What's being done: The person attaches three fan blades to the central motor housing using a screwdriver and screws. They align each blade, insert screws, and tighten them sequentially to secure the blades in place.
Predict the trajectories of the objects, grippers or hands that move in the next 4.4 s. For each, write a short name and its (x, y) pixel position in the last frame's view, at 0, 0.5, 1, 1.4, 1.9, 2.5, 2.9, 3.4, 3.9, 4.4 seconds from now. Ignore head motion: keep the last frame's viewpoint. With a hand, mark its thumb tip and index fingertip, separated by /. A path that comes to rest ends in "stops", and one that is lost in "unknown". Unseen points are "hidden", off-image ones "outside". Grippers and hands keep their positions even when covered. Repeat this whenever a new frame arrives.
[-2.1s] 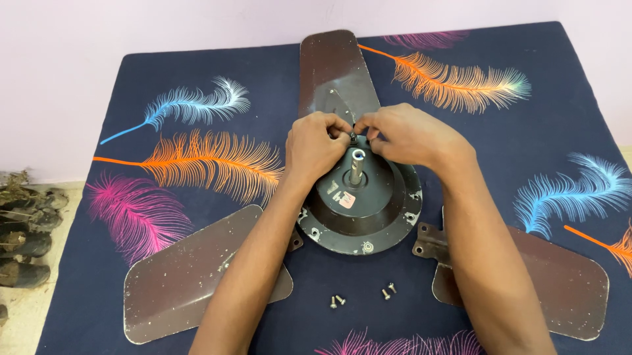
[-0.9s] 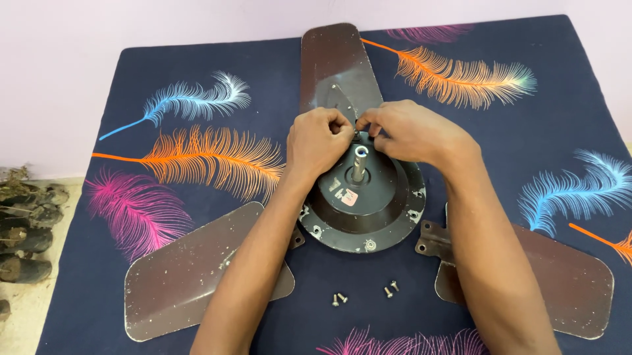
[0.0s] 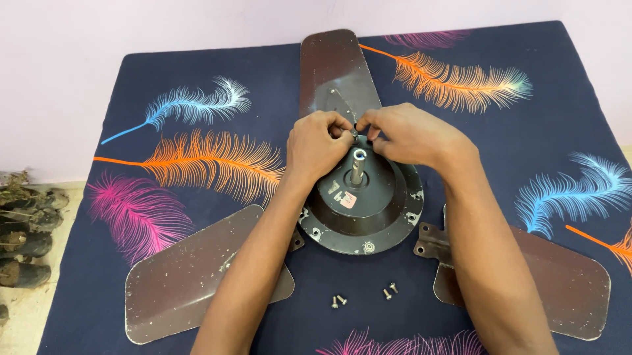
small silver screw: (354, 134) (355, 135) (357, 135) (356, 134) (355, 133) (357, 134) (357, 135) (360, 192) (364, 259) (359, 268)
left hand: (348, 134)/(347, 129) (348, 135)/(346, 133) (353, 137)/(352, 127) (353, 136)/(350, 133) (353, 139)/(351, 130) (356, 137)/(349, 136) (354, 137)/(348, 137) (350, 162)/(345, 160) (351, 283)/(356, 274) (362, 283)/(349, 273)
right hand: (386, 140)/(363, 127) (388, 140)/(364, 125) (379, 140)/(364, 129) (379, 140)/(361, 131) (382, 139)/(359, 129) (387, 143)/(362, 130) (377, 140)/(365, 128) (379, 139)/(369, 126) (378, 136)/(367, 122) (383, 126)/(370, 115)

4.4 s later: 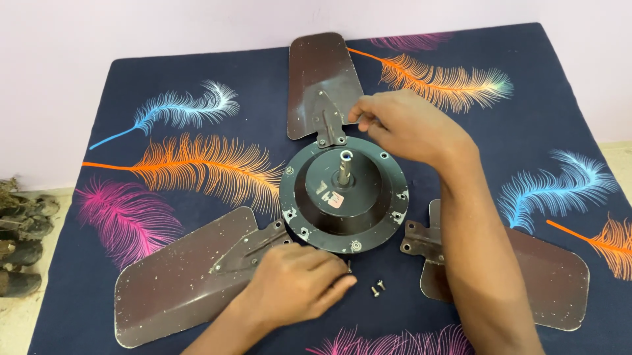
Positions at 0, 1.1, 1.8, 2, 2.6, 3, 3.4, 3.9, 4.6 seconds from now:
left hand: (350, 280)/(338, 271) (316, 144)/(321, 133) stops
right hand: (368, 127)/(356, 116) (337, 96)/(325, 94) (333, 105)/(318, 97) (336, 95)/(327, 84) (321, 104)/(323, 86) (309, 114)/(315, 83) (313, 110)/(307, 84) (316, 109)/(311, 84) (330, 100)/(313, 86)

